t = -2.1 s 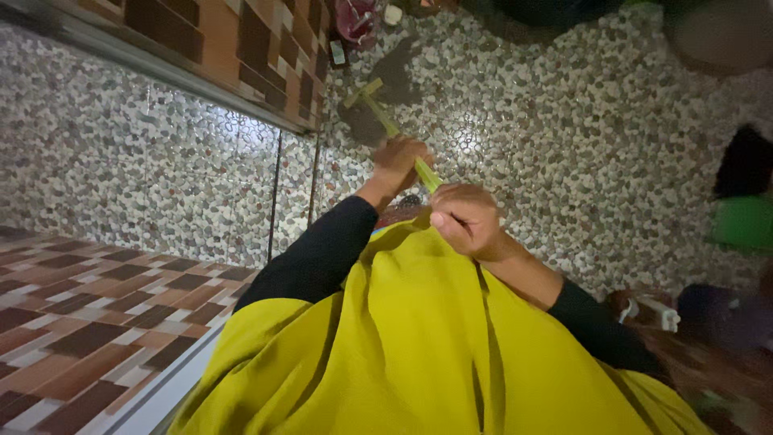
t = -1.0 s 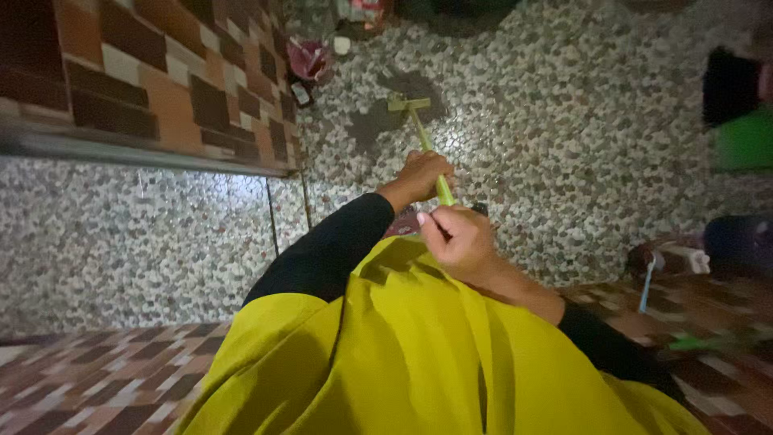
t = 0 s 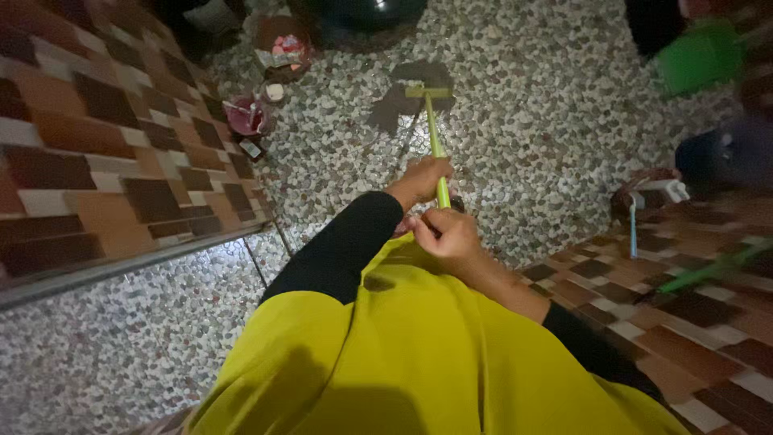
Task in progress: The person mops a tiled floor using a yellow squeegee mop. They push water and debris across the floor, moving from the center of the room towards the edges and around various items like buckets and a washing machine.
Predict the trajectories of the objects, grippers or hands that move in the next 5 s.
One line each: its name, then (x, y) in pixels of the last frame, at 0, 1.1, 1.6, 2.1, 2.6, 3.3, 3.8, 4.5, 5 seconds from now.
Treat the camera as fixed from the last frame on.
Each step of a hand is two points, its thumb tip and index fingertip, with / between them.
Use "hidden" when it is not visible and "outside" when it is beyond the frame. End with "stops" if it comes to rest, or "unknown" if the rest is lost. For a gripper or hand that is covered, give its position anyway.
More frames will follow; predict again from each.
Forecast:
yellow-handled mop with gray head: (432, 122) (543, 78) (595, 82) (636, 78) (656, 66) (638, 64) (586, 74) (544, 68) (506, 95)
left hand: (450, 186)/(443, 185) (524, 157)/(519, 150) (559, 162)/(558, 158) (600, 154)/(606, 146) (605, 137)/(613, 132) (607, 141)/(597, 136) (576, 148)/(566, 147) (542, 146)/(531, 143) (528, 158)/(513, 157)
right hand: (412, 221)/(428, 229) (527, 155)/(538, 170) (588, 151)/(596, 170) (658, 120)/(655, 141) (641, 118)/(638, 134) (625, 142)/(631, 159) (599, 172)/(609, 180) (562, 170)/(567, 175) (548, 170)/(552, 180)

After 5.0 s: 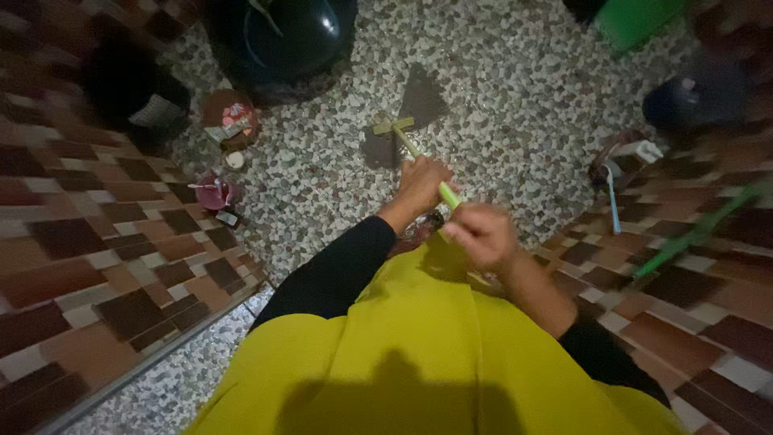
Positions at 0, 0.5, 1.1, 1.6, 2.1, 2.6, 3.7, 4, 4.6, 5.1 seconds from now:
yellow-handled mop with gray head: (408, 145) (392, 149) (370, 164) (344, 218) (329, 229) (319, 202) (278, 249) (254, 249) (219, 284) (209, 330)
left hand: (458, 186)/(444, 187) (432, 188)/(430, 187) (406, 201)/(406, 205) (389, 238)/(394, 244) (396, 253)/(390, 246) (375, 221)/(377, 231) (348, 248)/(348, 248) (329, 252)/(327, 252) (297, 278)/(292, 278) (283, 309)/(283, 306)
right hand: (449, 224)/(457, 230) (419, 233)/(428, 241) (381, 265)/(391, 270) (374, 323)/(386, 326) (376, 330)/(383, 330) (368, 292)/(380, 292) (349, 315)/(358, 315) (314, 329)/(326, 327) (258, 375)/(269, 370) outside

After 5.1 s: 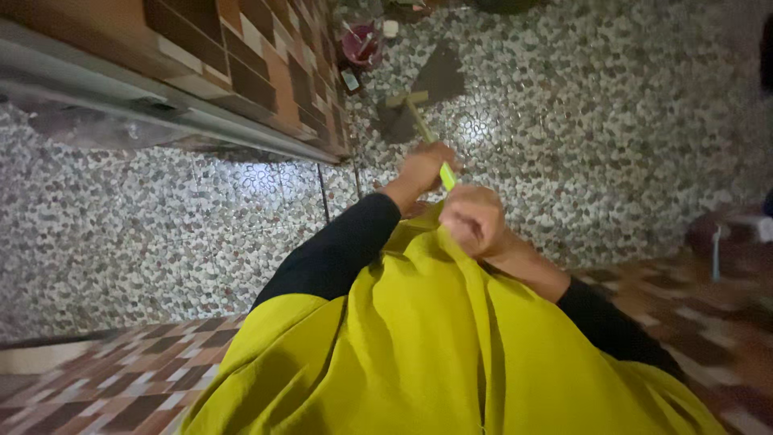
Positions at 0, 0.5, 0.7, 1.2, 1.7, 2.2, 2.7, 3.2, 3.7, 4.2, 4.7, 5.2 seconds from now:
yellow-handled mop with gray head: (420, 124) (457, 142) (471, 129) (528, 149) (594, 141) (635, 115) (660, 136) (656, 135) (625, 127) (541, 140) (508, 149) (478, 124)
left hand: (453, 161)/(449, 160) (466, 193)/(459, 185) (475, 171)/(473, 170) (513, 196)/(509, 187) (560, 190)/(569, 182) (600, 171)/(595, 168) (619, 182)/(621, 176) (637, 198)/(639, 192) (577, 189)/(570, 184) (524, 202)/(516, 198) (503, 209)/(501, 206) (473, 187)/(469, 184)
right hand: (445, 217)/(448, 221) (431, 226)/(442, 239) (461, 192)/(463, 207) (493, 207)/(502, 225) (557, 163)/(560, 186) (602, 148)/(600, 162) (603, 156)/(601, 165) (701, 176)/(677, 190) (579, 187)/(583, 199) (536, 217)/(523, 212) (513, 239)/(503, 220) (445, 214)/(440, 209)

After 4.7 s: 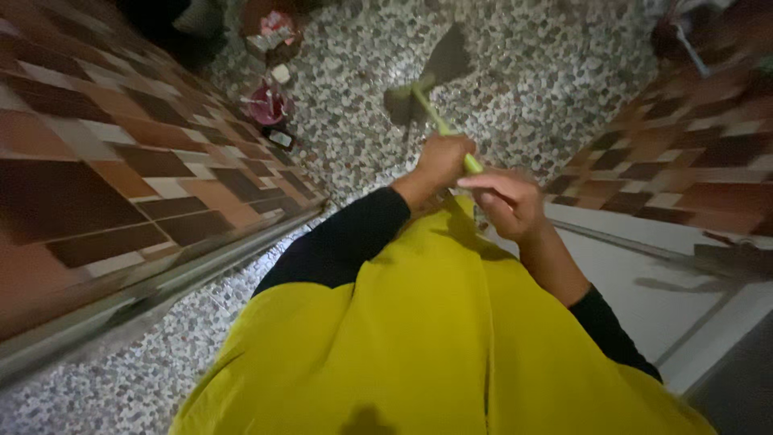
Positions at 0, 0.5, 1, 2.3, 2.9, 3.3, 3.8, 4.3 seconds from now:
yellow-handled mop with gray head: (435, 116) (396, 113) (396, 118) (402, 99) (386, 118) (372, 111) (351, 113) (346, 142)
left hand: (471, 161)/(467, 160) (433, 161)/(429, 160) (440, 160)/(433, 158) (444, 131)/(452, 120) (429, 155)/(428, 154) (433, 150)/(420, 151) (406, 150)/(406, 148) (397, 161)/(395, 162)
right hand: (488, 193)/(469, 184) (419, 210)/(413, 209) (433, 192)/(422, 195) (441, 170)/(429, 173) (446, 197)/(435, 202) (444, 203)/(435, 204) (426, 199)/(420, 203) (429, 202)/(418, 208)

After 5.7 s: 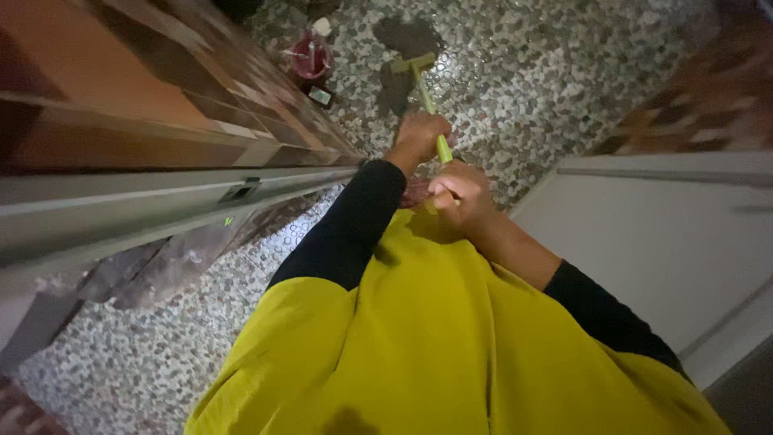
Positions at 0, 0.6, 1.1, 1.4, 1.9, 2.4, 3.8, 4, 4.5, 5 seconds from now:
yellow-handled mop with gray head: (425, 94) (502, 100) (559, 68) (589, 44) (624, 38) (575, 81) (521, 157) (522, 164) (486, 240) (486, 230)
left hand: (443, 149)/(441, 144) (500, 135)/(498, 138) (546, 132)/(545, 123) (578, 118)/(570, 116) (587, 113)/(594, 107) (541, 156)/(551, 143) (505, 212)/(509, 204) (512, 212)/(515, 202) (477, 273)/(485, 262) (464, 256)/(476, 254)
right hand: (435, 187)/(437, 192) (475, 171)/(472, 176) (547, 126)/(544, 133) (592, 112)/(587, 125) (609, 104)/(603, 112) (553, 160)/(549, 162) (514, 244)/(502, 246) (524, 241)/(512, 242) (489, 331)/(479, 326) (457, 327)/(454, 325)

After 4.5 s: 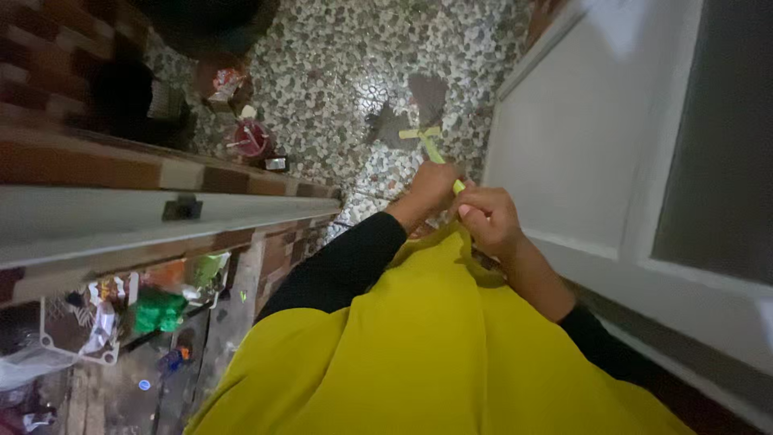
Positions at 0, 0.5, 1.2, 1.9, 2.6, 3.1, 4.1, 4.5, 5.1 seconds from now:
yellow-handled mop with gray head: (434, 152) (433, 149) (425, 166) (410, 187) (381, 220) (365, 225) (413, 273) (440, 207) (459, 196)
left hand: (459, 195)/(459, 182) (444, 193)/(452, 184) (448, 206)/(447, 196) (434, 223)/(432, 219) (407, 259)/(407, 253) (390, 260)/(389, 256) (428, 309)/(439, 300) (443, 253)/(449, 242) (471, 225)/(471, 219)
right hand: (466, 210)/(460, 216) (448, 233)/(448, 236) (445, 243)/(442, 245) (415, 283)/(416, 284) (385, 329)/(387, 325) (367, 333)/(373, 333) (409, 382)/(404, 378) (423, 313)/(423, 307) (470, 278)/(461, 277)

